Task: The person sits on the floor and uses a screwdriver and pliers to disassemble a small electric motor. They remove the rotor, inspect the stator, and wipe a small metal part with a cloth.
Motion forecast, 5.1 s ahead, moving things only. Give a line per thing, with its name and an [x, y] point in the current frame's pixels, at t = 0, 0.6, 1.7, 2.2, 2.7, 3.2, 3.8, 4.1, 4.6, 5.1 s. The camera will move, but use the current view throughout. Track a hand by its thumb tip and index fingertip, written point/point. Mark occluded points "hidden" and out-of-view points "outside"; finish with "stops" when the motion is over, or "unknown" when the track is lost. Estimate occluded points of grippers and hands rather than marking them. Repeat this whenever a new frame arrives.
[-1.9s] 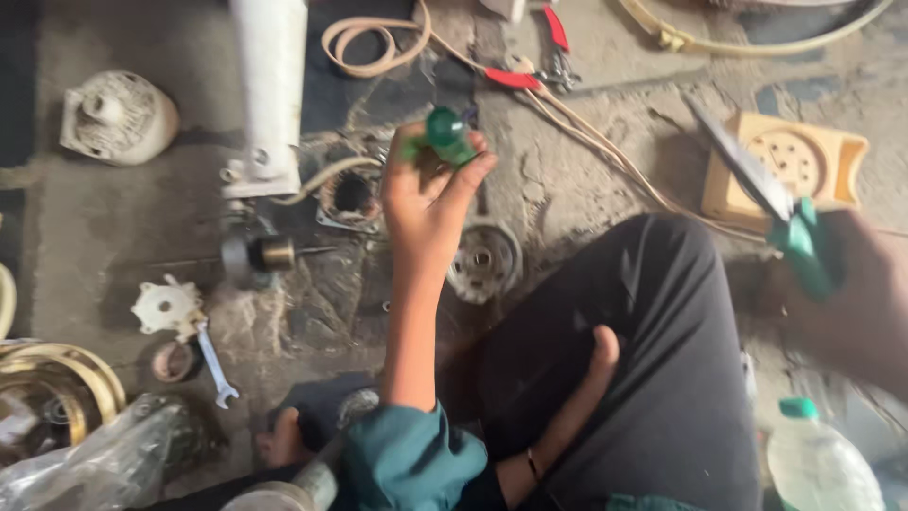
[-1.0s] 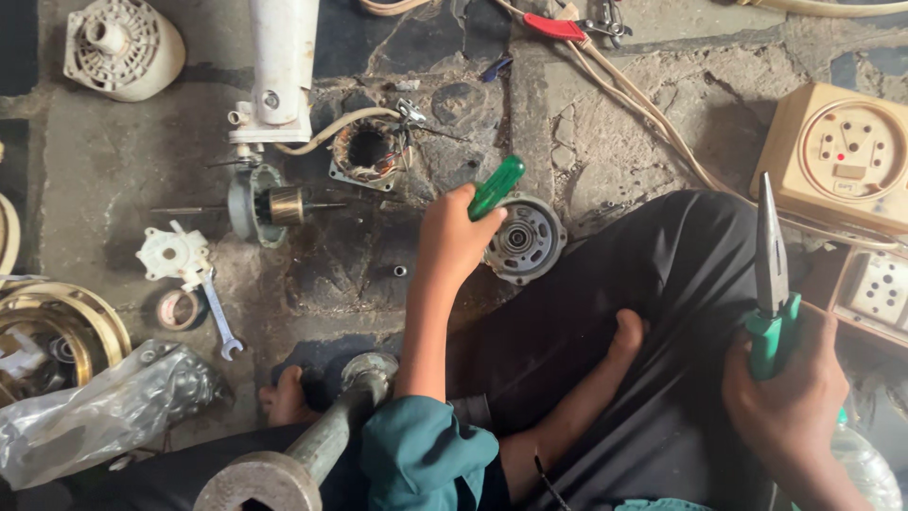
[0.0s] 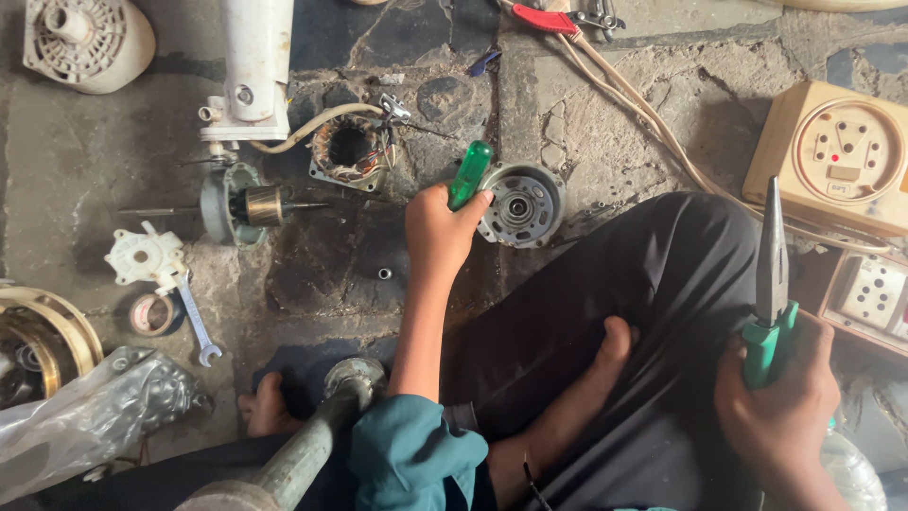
green-handled screwdriver: [467, 182] [668, 275] [630, 270] [628, 264] [624, 251] [645, 274] [655, 282] [670, 278] [435, 232] [478, 185]
green-handled long-nose pliers: [770, 312] [780, 316] [804, 318] [818, 314] [853, 303] [840, 392] [809, 338] [814, 202] [744, 184] [641, 148]
round metal motor end cover: [521, 204] [521, 204] [521, 204] [521, 204] [521, 204] [521, 204] [521, 204] [521, 204] [521, 204] [482, 263]
left hand: [487, 193]/[465, 214] [627, 301]/[668, 250] [626, 277]/[641, 246] [629, 272]/[637, 245] [627, 255]/[631, 233] [638, 277]/[653, 250] [649, 280]/[670, 254] [662, 290]/[666, 249] [459, 233]/[427, 207] [429, 234]/[476, 209]
right hand: [740, 339]/[781, 330] [741, 335]/[780, 329] [764, 352]/[796, 345] [770, 354]/[794, 330] [771, 349]/[795, 329] [769, 379]/[798, 363] [766, 384]/[795, 369] [761, 247]/[800, 234] [536, 179]/[581, 59] [573, 215]/[585, 150]

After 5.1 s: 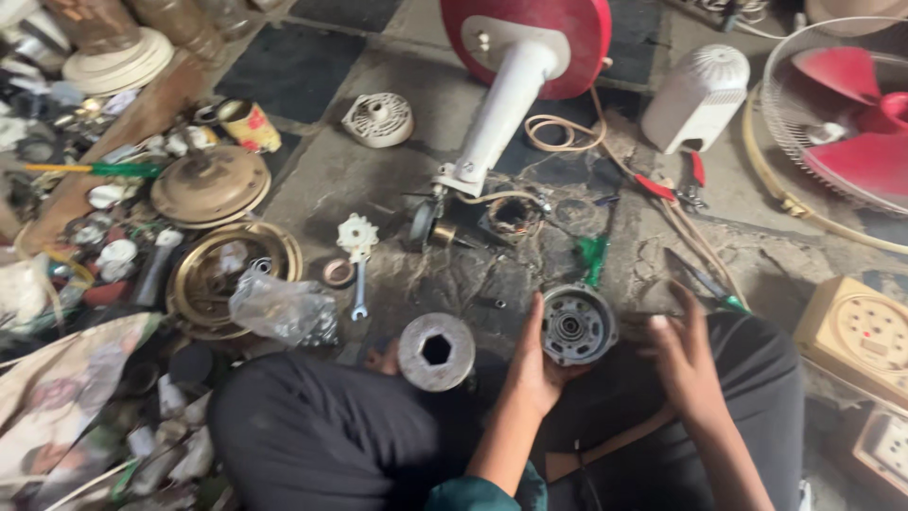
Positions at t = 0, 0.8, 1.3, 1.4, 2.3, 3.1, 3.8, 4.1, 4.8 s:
round metal motor end cover: [573, 326] [313, 374] [384, 259] [396, 252] [397, 249] [397, 240] stops
motor rotor with shaft: [444, 233] [444, 233] [442, 228] [449, 230] [509, 252] [433, 237] [435, 232] [437, 231] [428, 232]
left hand: [535, 300]/[570, 300] [268, 389]/[299, 330] [356, 241]/[395, 231] [368, 233]/[406, 227] [369, 235]/[398, 221] [391, 238]/[409, 217] [387, 235]/[403, 218] [394, 233]/[406, 215] [388, 236]/[411, 222]
right hand: [649, 317]/[666, 280] [614, 312]/[637, 276] [415, 237]/[425, 184] [411, 235]/[414, 193] [516, 263]/[509, 233] [428, 265]/[428, 211] [438, 252]/[442, 200] [442, 253]/[442, 201] [444, 250]/[455, 198]

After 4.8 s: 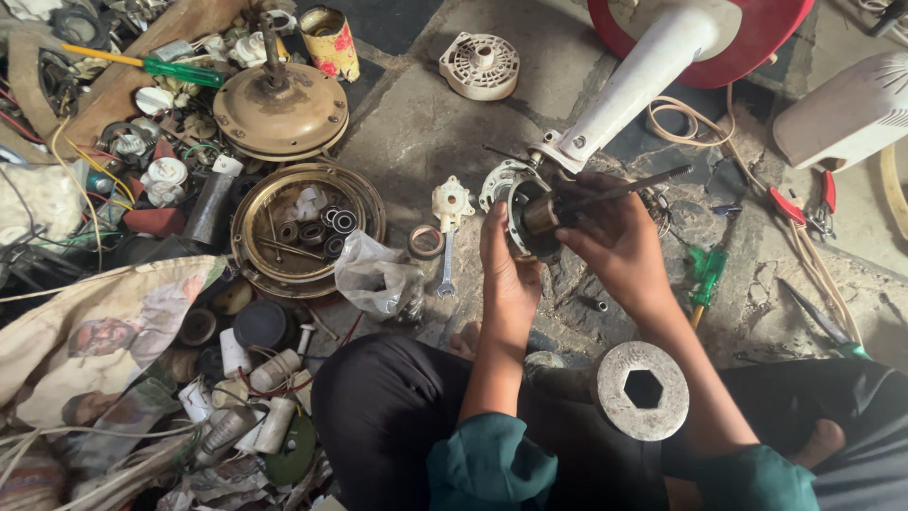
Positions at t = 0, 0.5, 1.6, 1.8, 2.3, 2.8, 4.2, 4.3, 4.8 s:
round metal motor end cover: [532, 219] [523, 217] [511, 220] [511, 221] [509, 219] [509, 220] [519, 206] [523, 203] [593, 183]
motor rotor with shaft: [543, 213] [537, 208] [510, 203] [510, 204] [518, 200] [516, 202] [527, 199] [536, 192] [568, 192]
left hand: [494, 208]/[514, 196] [480, 211]/[518, 194] [454, 213]/[496, 189] [454, 213]/[496, 189] [458, 213]/[499, 190] [459, 216]/[495, 198] [482, 206]/[493, 192] [505, 202]/[480, 189] [642, 229]/[510, 149]
right hand: [563, 238]/[585, 179] [548, 224]/[569, 160] [548, 170]/[564, 96] [546, 164]/[576, 95] [511, 236]/[562, 134] [511, 238]/[550, 144] [537, 214]/[568, 155] [551, 200]/[574, 151] [650, 211]/[612, 182]

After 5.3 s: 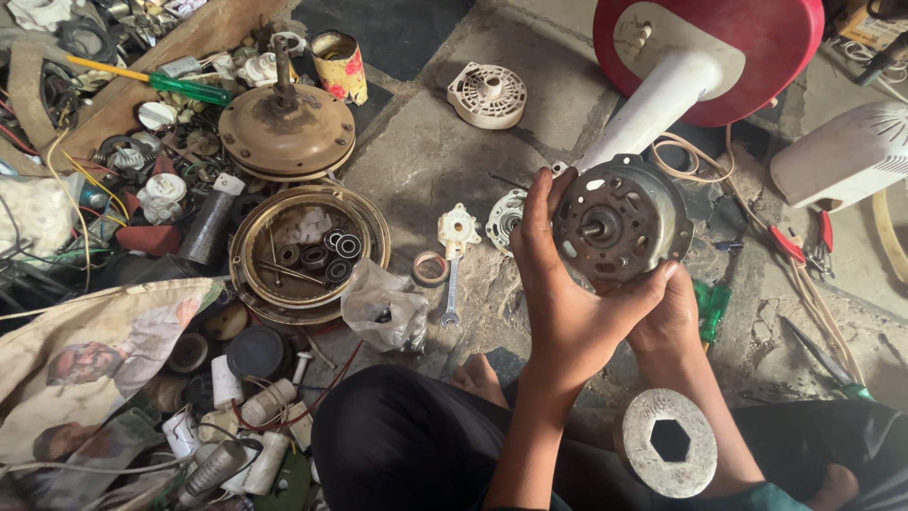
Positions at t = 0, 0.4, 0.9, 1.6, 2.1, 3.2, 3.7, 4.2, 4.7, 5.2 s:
round metal motor end cover: [619, 221] [613, 220] [612, 220] [613, 223] [595, 223] outside outside outside outside outside
motor rotor with shaft: [592, 230] [587, 228] [584, 228] [584, 228] [656, 221] hidden outside outside outside outside
left hand: [663, 277]/[538, 182] [657, 272]/[538, 187] [655, 273]/[537, 190] [657, 273]/[541, 185] [637, 274]/[525, 186] outside/[563, 476] [574, 505]/[637, 478] [599, 503]/[657, 490] outside/[668, 502] outside/[703, 491]
right hand: [667, 251]/[628, 231] [665, 250]/[630, 226] [665, 252]/[626, 225] [662, 241]/[630, 216] [669, 238]/[649, 201] outside outside outside outside outside

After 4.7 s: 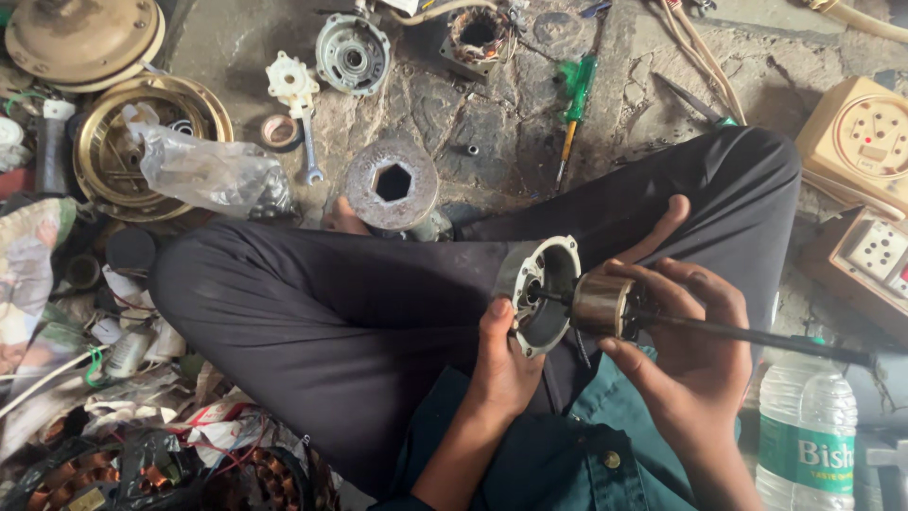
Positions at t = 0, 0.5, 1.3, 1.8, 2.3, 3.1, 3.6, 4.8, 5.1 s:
round metal motor end cover: [541, 294] [546, 295] [546, 295] [546, 295] [547, 289] [546, 276] [540, 271] [560, 270] [653, 273]
motor rotor with shaft: [604, 305] [578, 301] [579, 298] [576, 296] [576, 295] [567, 268] [553, 266] [573, 269] [674, 276]
left hand: [497, 298]/[546, 274] [530, 317]/[555, 250] [521, 315]/[552, 275] [521, 315]/[547, 269] [539, 318]/[549, 257] [508, 293]/[551, 262] [499, 283]/[544, 256] [528, 288]/[557, 251] [604, 277]/[652, 240]
right hand: [608, 347]/[676, 269] [577, 343]/[633, 261] [583, 336]/[631, 248] [583, 334]/[629, 244] [585, 333]/[638, 250] [560, 301]/[607, 201] [570, 318]/[622, 211] [645, 254]/[666, 221] [760, 285]/[792, 249]

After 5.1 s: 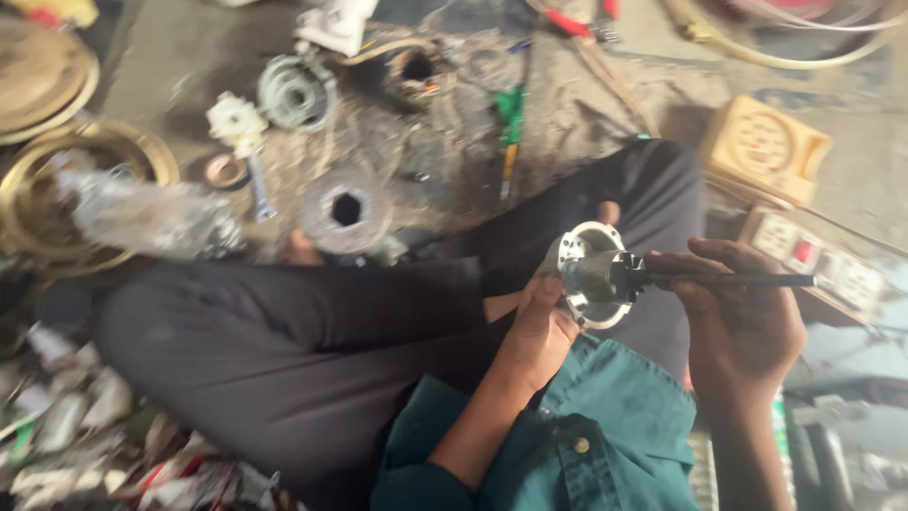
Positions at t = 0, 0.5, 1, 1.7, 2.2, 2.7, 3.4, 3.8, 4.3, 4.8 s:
green-handled long-nose pliers: [624, 131] [624, 131] [624, 131] [624, 131] [624, 131] [624, 131] [624, 131] [624, 131] [624, 131] [596, 124]
round metal motor end cover: [593, 275] [600, 259] [601, 259] [605, 263] [604, 263] [612, 261] [613, 260] [485, 209] [458, 222] [456, 215]
motor rotor with shaft: [610, 275] [642, 245] [637, 242] [643, 244] [644, 244] [649, 243] [665, 243] [661, 57] [578, 26] [578, 26]
left hand: [550, 282]/[590, 247] [544, 242]/[602, 212] [547, 247]/[602, 215] [551, 249]/[602, 214] [550, 249]/[601, 214] [567, 247]/[606, 214] [629, 275]/[608, 218] [445, 213]/[461, 182] [404, 214]/[455, 185] [406, 204]/[458, 180]
right hand: [681, 275]/[701, 241] [657, 237]/[671, 211] [669, 225]/[700, 188] [677, 218]/[713, 175] [687, 219]/[726, 166] [702, 215]/[751, 161] [659, 232]/[692, 185] [617, 33]/[645, 20] [585, 117]/[618, 80] [605, 139]/[616, 117]

